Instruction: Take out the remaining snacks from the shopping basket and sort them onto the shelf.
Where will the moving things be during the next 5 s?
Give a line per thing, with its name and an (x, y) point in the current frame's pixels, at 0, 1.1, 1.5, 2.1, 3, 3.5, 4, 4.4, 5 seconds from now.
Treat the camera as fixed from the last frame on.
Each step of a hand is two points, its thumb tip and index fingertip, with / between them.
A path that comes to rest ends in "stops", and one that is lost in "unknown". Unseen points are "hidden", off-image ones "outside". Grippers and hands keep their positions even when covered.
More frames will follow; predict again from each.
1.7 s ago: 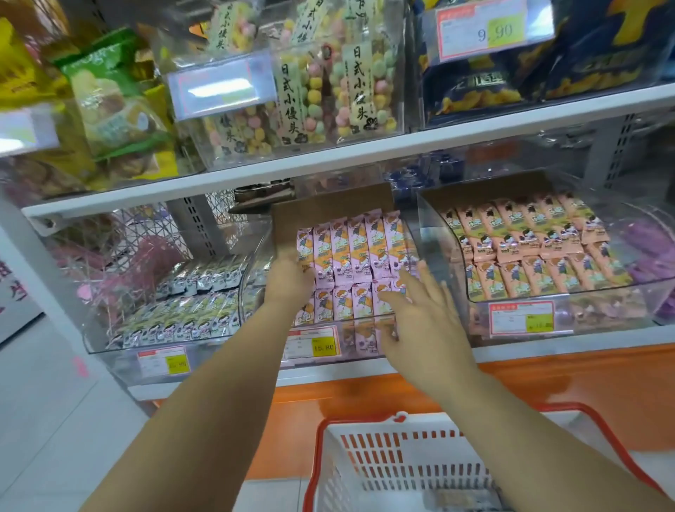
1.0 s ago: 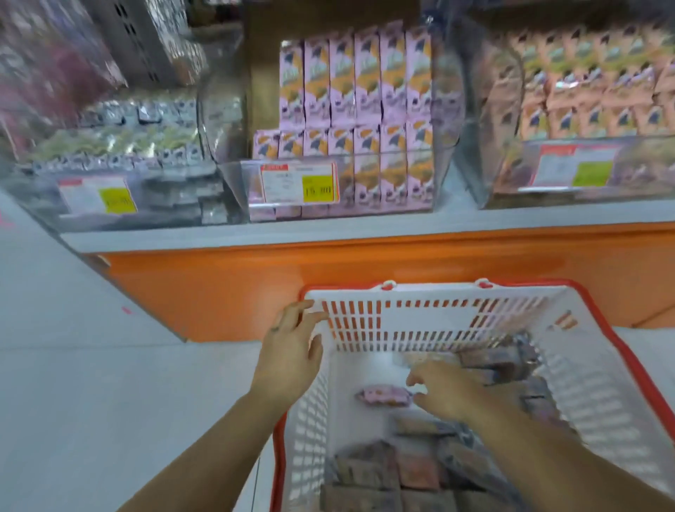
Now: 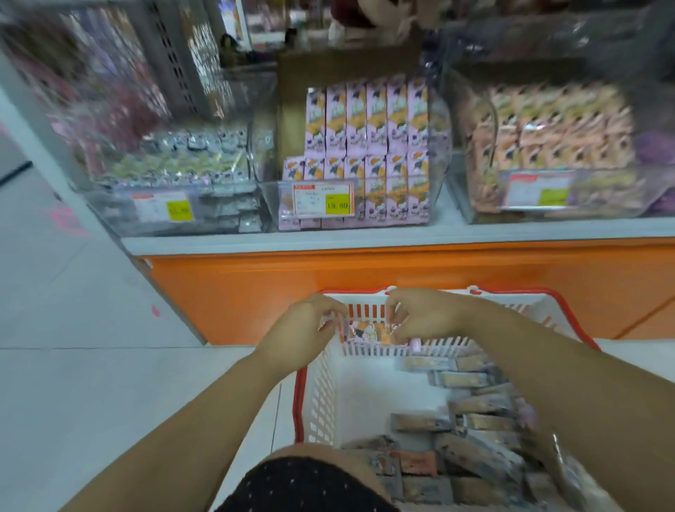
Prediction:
pink wrapped snack bar: (378, 334) (296, 79) (299, 101) (295, 124) stops
silver wrapped snack bar: hidden hidden hidden hidden hidden hidden (489, 337) (385, 269) (256, 220)
left hand: (332, 318)/(349, 309) (290, 105)/(281, 96) (285, 129)/(285, 122) (321, 133)/(330, 103) (338, 359)/(345, 343) (343, 354)/(350, 342) (389, 302)/(399, 300) (367, 284)/(365, 259) (229, 261)/(233, 219)
right hand: (390, 340)/(385, 323) (386, 200)/(379, 184) (387, 193)/(373, 169) (408, 210)/(386, 190) (535, 418)/(523, 410) (548, 437)/(538, 423) (502, 350)/(469, 300) (412, 285)/(388, 228) (283, 212)/(253, 173)

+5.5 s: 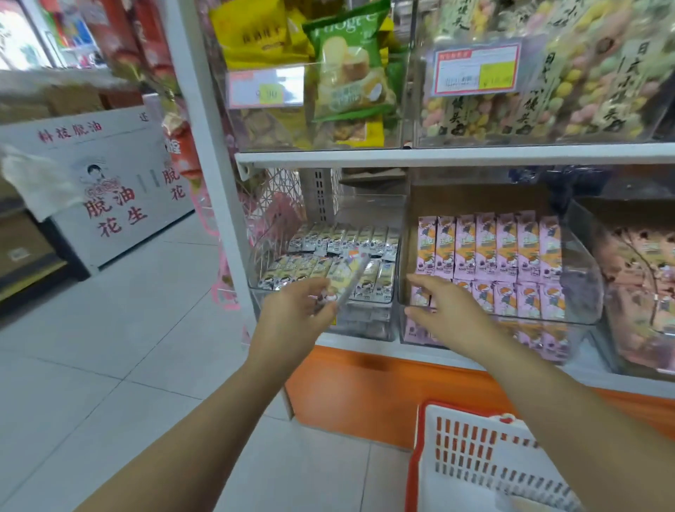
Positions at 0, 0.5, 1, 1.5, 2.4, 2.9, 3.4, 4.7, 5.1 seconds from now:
silver wrapped snack bar: (346, 277) (388, 227) stops
silver wrapped snack bar: outside outside outside outside outside (507, 482) (438, 408) (362, 218) (377, 227)
left hand: (335, 297)/(331, 273) (388, 231)/(375, 226) (374, 236)/(382, 223) (423, 423)/(433, 404) (420, 461)/(439, 452) (431, 457)/(447, 441) (431, 452)/(426, 405) (367, 222)/(364, 226) (373, 235)/(369, 224)
right hand: (404, 305)/(404, 268) (408, 304)/(394, 266) (411, 306)/(395, 274) (505, 429)/(486, 422) outside (522, 480)/(509, 467) (448, 362)/(443, 375) (424, 314)/(396, 299) (428, 312)/(397, 296)

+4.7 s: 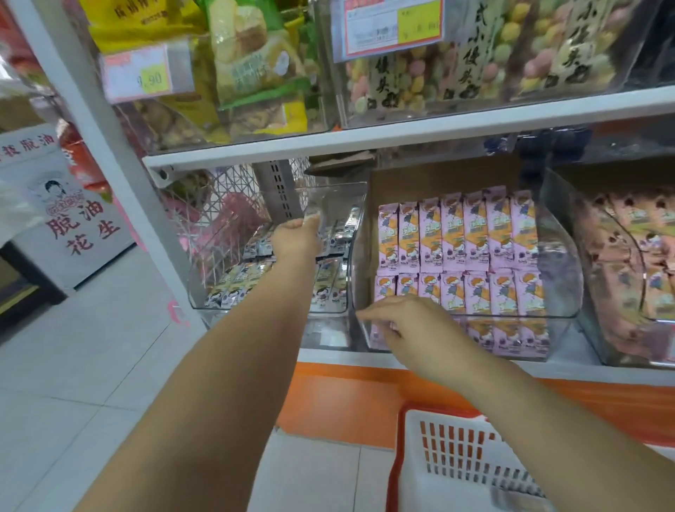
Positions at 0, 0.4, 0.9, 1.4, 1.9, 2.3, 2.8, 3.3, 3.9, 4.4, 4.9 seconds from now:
silver wrapped snack bar: (313, 214) (338, 221) stops
silver wrapped snack bar: outside outside outside outside outside outside (452, 472) (363, 404) (280, 281) (307, 224) (318, 224)
left hand: (319, 218)/(316, 224) (332, 231)/(329, 218) (332, 343)/(349, 323) (400, 465)/(417, 423) (403, 465)/(425, 439) (400, 467)/(425, 441) (426, 433)/(439, 427) (372, 454)/(358, 405) (273, 309)/(260, 294) (307, 228)/(297, 231) (310, 234)/(308, 212)
right hand: (384, 321)/(352, 306) (389, 319)/(353, 302) (427, 351)/(411, 350) (587, 504)/(568, 491) outside outside (472, 462)/(446, 453) (382, 382)/(400, 382) (362, 277)/(351, 253) (374, 279)/(356, 247) (382, 273)/(364, 251)

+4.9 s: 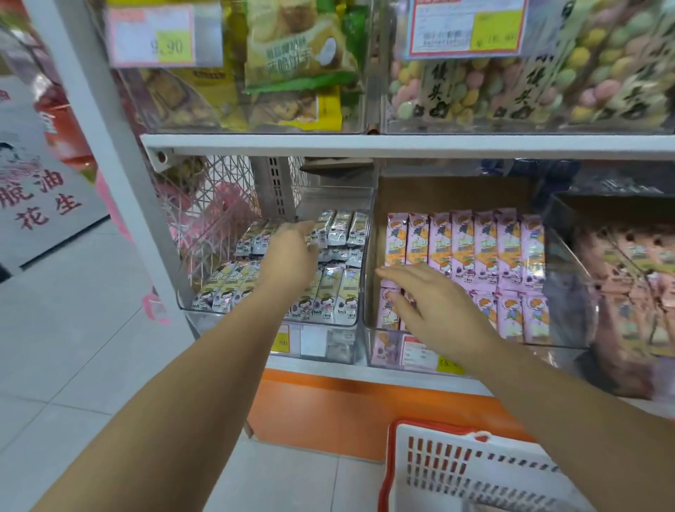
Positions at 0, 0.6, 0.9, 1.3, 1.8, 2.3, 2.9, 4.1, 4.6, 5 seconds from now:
silver wrapped snack bar: outside outside outside outside outside (429, 464) (308, 306) (306, 226) (302, 230) (302, 230)
left hand: (313, 239)/(312, 215) (407, 481)/(419, 452) (401, 481)/(419, 457) (394, 481)/(414, 465) (405, 486)/(424, 470) (424, 496)/(431, 455) (304, 338)/(289, 315) (302, 242)/(311, 227) (394, 482)/(403, 454) (397, 486)/(417, 471)
right hand: (393, 288)/(374, 264) (534, 497)/(523, 491) outside outside outside (449, 461)/(456, 449) (318, 334)/(320, 346) (348, 306)/(336, 267) (496, 496)/(485, 494) outside

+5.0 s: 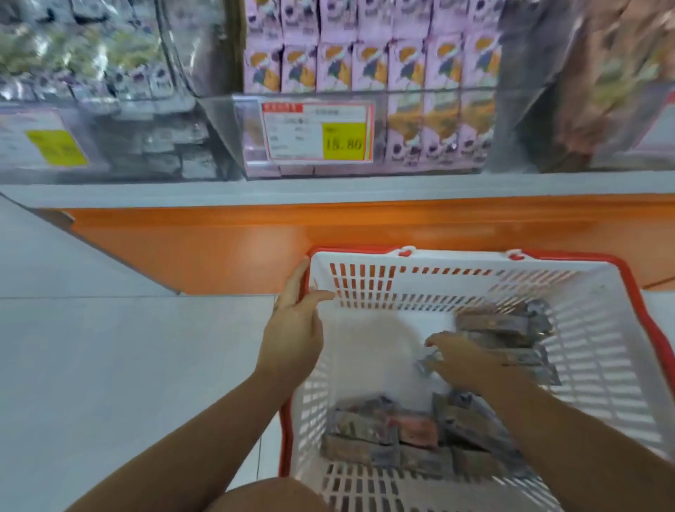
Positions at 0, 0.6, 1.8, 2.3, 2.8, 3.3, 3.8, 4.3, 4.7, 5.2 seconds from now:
silver wrapped snack bar: (432, 363) (390, 329) outside outside outside outside stops
silver wrapped snack bar: (491, 391) (491, 391) hidden hidden hidden hidden (453, 381) (428, 360) (365, 325) (50, 152)
left hand: (312, 310)/(333, 294) (309, 315)/(334, 298) outside outside outside (204, 214)/(230, 176) (313, 308)/(330, 284) (313, 319)/(331, 292) (324, 320)/(347, 299) (1, 279)/(2, 117)
right hand: (430, 356)/(423, 341) (375, 324)/(382, 327) outside (117, 14)/outside (92, 6)/outside (271, 268)/(258, 263) (465, 422)/(450, 407) (418, 380)/(428, 373) (377, 342)/(357, 309) (97, 125)/(57, 48)

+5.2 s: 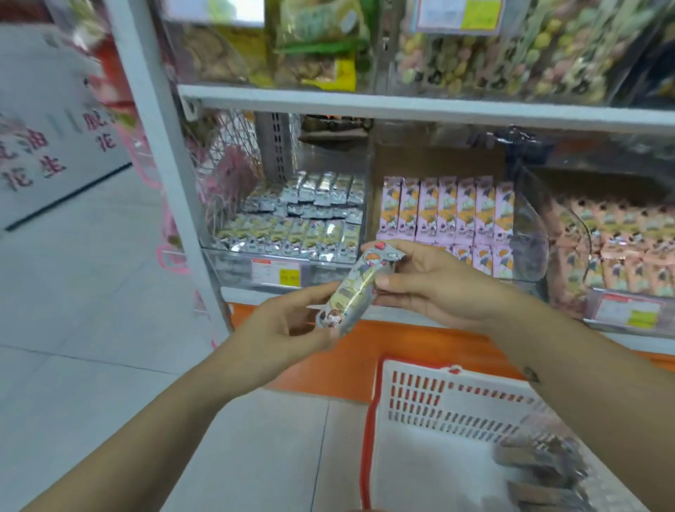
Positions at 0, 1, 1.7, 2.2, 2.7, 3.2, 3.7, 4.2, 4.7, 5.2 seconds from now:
silver wrapped snack bar: (356, 288) (275, 181) (273, 186) stops
silver wrapped snack bar: outside outside outside outside (491, 490) (429, 393) (351, 399) (320, 326) (251, 233) (249, 171)
left hand: (347, 328)/(359, 279) (276, 180)/(264, 172) (335, 294)/(351, 280) (387, 402)/(396, 380) (382, 405)/(398, 391) (395, 389)/(404, 389) (318, 380)/(328, 343) (296, 328)/(281, 304) (256, 243)/(249, 233) (251, 178)/(241, 177)
right hand: (373, 281)/(356, 254) (335, 232)/(331, 196) (386, 292)/(376, 281) (500, 471)/(491, 458) (480, 487)/(497, 504) (428, 383)/(427, 369) (371, 408)/(362, 404) (338, 346)/(349, 336) (296, 255)/(282, 233) (331, 233)/(321, 225)

